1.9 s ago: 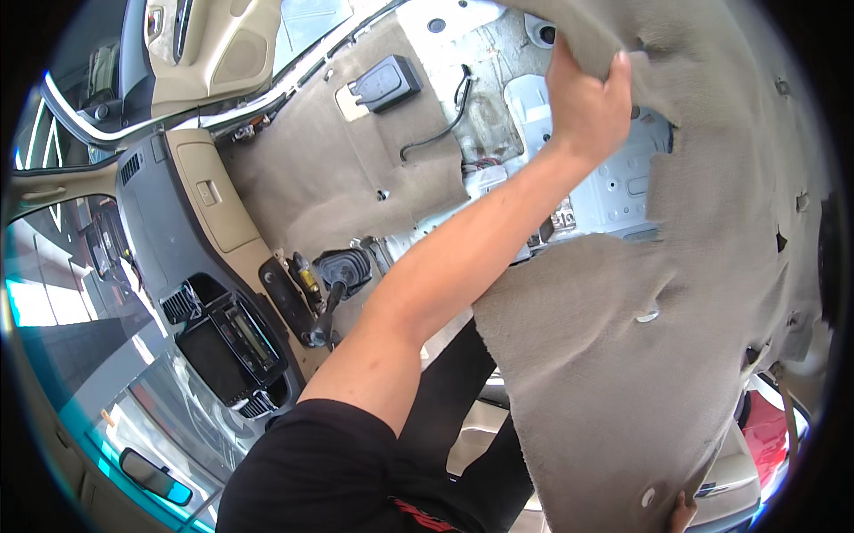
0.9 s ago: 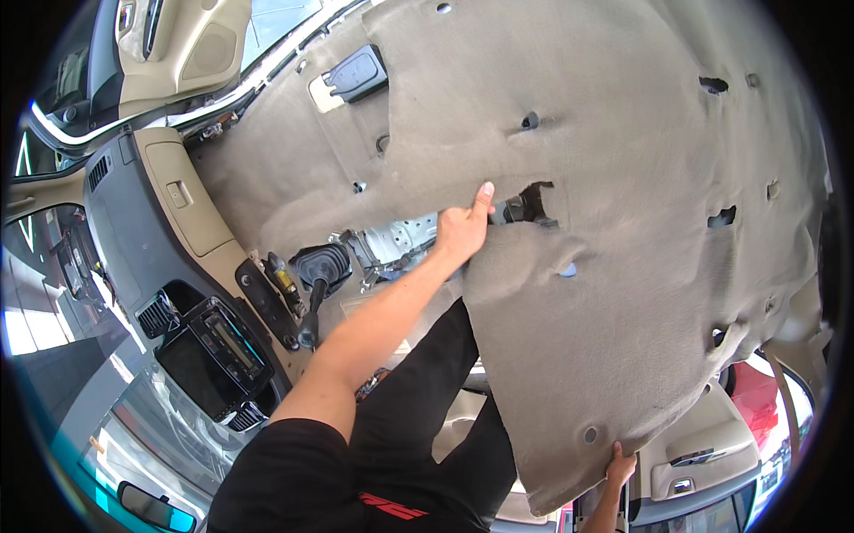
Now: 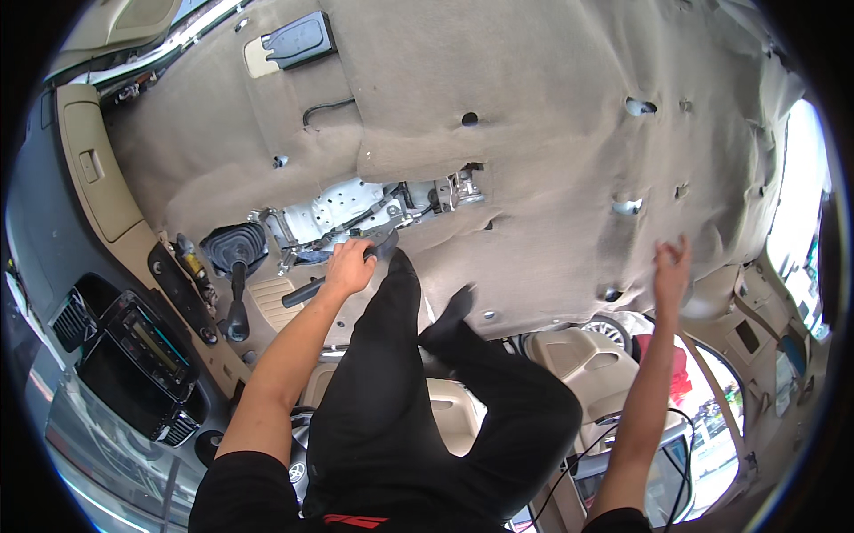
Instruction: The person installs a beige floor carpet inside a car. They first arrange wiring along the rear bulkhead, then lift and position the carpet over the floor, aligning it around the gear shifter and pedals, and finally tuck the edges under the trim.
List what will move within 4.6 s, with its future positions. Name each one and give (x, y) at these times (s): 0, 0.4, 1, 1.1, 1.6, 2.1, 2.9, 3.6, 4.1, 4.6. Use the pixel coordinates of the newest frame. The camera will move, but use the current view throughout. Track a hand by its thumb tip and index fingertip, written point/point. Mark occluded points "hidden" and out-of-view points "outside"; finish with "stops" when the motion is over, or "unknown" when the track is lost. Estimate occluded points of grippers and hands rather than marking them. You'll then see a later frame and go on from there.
beige floor carpet: (560, 180) (560, 180) (560, 180) (560, 180) (560, 180) (524, 71) (569, 22) (583, 30) (584, 47) (551, 57)
black cable with white connector: (331, 105) (331, 105) (339, 107) (318, 105) (277, 109) (277, 109) (255, 193) (326, 91) stops
left hand: (373, 261)/(366, 246) (380, 271)/(366, 237) (339, 126)/(331, 126) (302, 128)/(297, 138) (305, 158)/(285, 152) (356, 121)/(353, 124) (221, 231)/(215, 235) (423, 91)/(398, 105) (436, 111)/(431, 131) (368, 119)/(363, 140)
right hand: (655, 243)/(677, 234) (695, 218)/(707, 203) (739, 185)/(742, 183) (735, 208)/(738, 208) (769, 302)/(771, 300) (495, 40)/(488, 39) (449, 48)/(438, 47) (449, 52)/(444, 52) (434, 64)/(426, 63) (367, 61)/(363, 65)

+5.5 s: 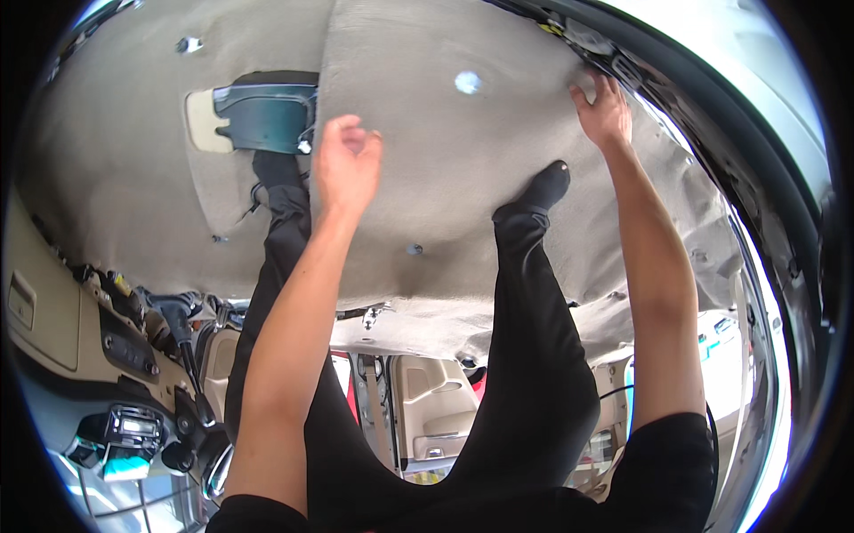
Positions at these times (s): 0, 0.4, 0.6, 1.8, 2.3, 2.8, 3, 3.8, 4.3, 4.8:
beige floor carpet: (574, 240) (580, 219) (577, 230) (594, 197) (594, 166) (601, 186) (593, 184) (590, 211) (592, 207) (600, 219)
left hand: (379, 137)/(356, 122) (370, 29)/(335, 27) (394, 40)/(355, 48) (429, 127)/(387, 61) (456, 102)/(429, 52) (633, 116)/(621, 100) (616, 98)/(603, 84) (603, 89)/(598, 75) stops
right hand: (576, 86)/(595, 68) (610, 100)/(637, 93) (632, 149)/(639, 154) (619, 108)/(643, 115) (623, 104)/(624, 113) (643, 121)/(644, 119) (613, 102)/(619, 99) (618, 95)/(628, 79) (623, 99)/(634, 94) (619, 102)/(629, 100)

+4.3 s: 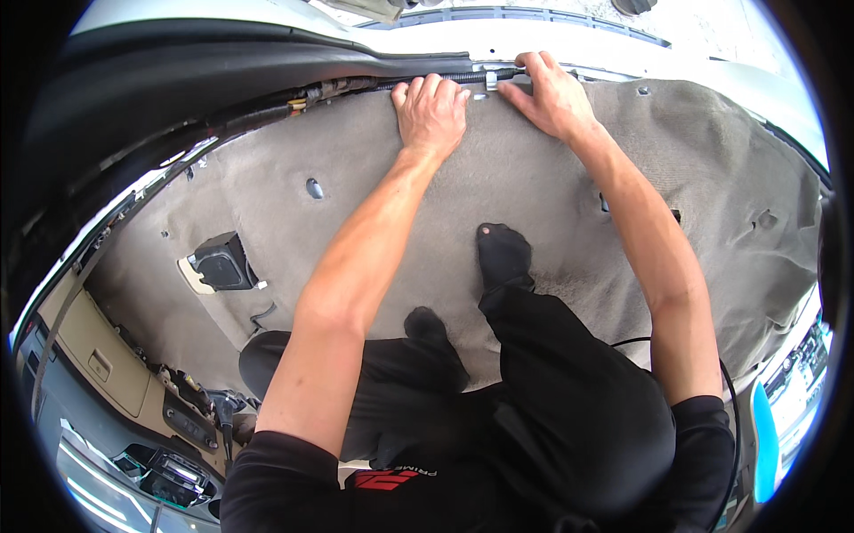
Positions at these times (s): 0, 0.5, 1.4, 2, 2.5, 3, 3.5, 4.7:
beige floor carpet: (560, 247) (578, 260) (571, 279) (558, 275) (576, 283) (575, 262) (584, 270) (584, 270)
left hand: (466, 95)/(455, 91) (466, 96)/(453, 94) (487, 139)/(481, 92) (489, 139)/(468, 81) (504, 142)/(475, 92) (518, 164)/(509, 105) (472, 188)/(462, 121) (497, 163)/(484, 93)
right hand: (503, 88)/(519, 69) (499, 94)/(522, 82) (508, 76)/(529, 84) (511, 76)/(520, 68) (508, 92)/(517, 82) (504, 72)/(529, 68) (507, 98)/(530, 87) (526, 86)/(543, 76)

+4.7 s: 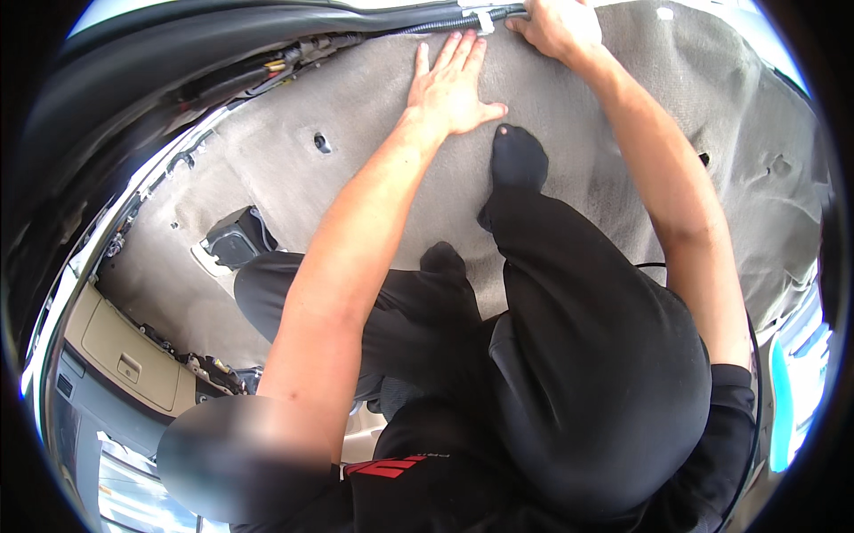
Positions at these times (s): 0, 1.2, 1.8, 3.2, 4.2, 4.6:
beige floor carpet: (594, 193) (594, 193) (594, 193) (594, 193) (389, 231) (373, 226)
black cable with white connector: hidden hidden hidden (287, 279) (296, 275) (297, 302)
left hand: (499, 105)/(477, 36) (475, 100)/(453, 48) (379, 133)/(328, 90) (343, 236)/(303, 220) (293, 232)/(293, 240) (295, 322)/(297, 317)
right hand: (520, 26)/(536, 15) (489, 29)/(494, 0) (389, 124)/(372, 71) (335, 139)/(301, 110) (271, 185)/(251, 183) (296, 202)/(274, 206)

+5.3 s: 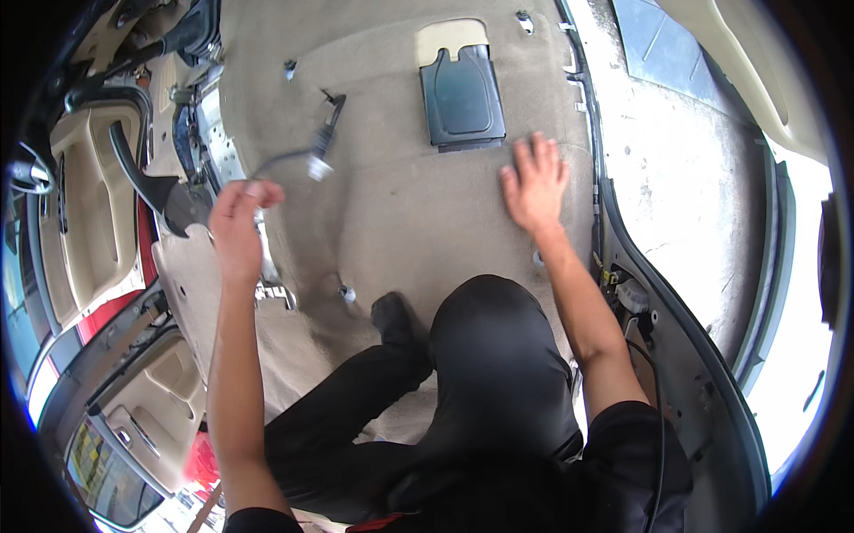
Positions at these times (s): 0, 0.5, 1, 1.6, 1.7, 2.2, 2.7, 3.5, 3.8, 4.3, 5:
beige floor carpet: (387, 266) (387, 266) (387, 266) (269, 385) (266, 385) (263, 393) (242, 388) (255, 386) (227, 378) stops
black cable with white connector: (280, 157) (366, 173) (355, 148) stops
left hand: (257, 186)/(266, 191) (448, 219)/(437, 209) (305, 292)/(279, 314) (294, 298)/(270, 306) (286, 312)/(269, 316) (286, 295)/(266, 295) (290, 300)/(263, 294) (282, 319)/(276, 312) (278, 305)/(253, 302) (373, 297)/(345, 279) (379, 286)/(346, 271)
right hand: (501, 167)/(530, 131) (474, 106)/(482, 94) (431, 146)/(437, 121) (257, 256)/(250, 252) (255, 255)/(249, 252) (256, 256)/(253, 254) (257, 254)/(256, 252) (256, 255)/(259, 253) (257, 256)/(257, 254) (257, 254)/(257, 251) (254, 259)/(252, 257)

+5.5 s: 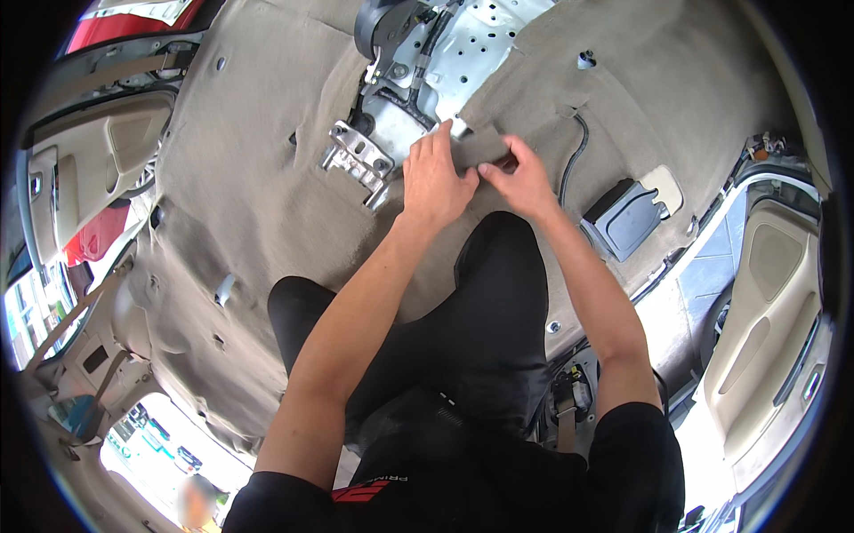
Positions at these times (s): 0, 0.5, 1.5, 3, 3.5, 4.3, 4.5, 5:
beige floor carpet: (294, 233) (290, 199) (287, 201) (233, 248) (244, 202) (257, 233) stops
left hand: (468, 169)/(457, 131) (454, 219)/(454, 209) (470, 210)/(461, 149) (452, 285)/(464, 254) (356, 89)/(360, 63) (392, 57)/(398, 41) (321, 90)/(328, 88) (319, 144)/(322, 143)
right hand: (482, 169)/(489, 149) (517, 199)/(508, 177) (491, 143)/(500, 144) (630, 87)/(642, 84) (478, 65)/(485, 35) (490, 83)/(500, 36) (493, 82)/(503, 35) (406, 84)/(396, 58)

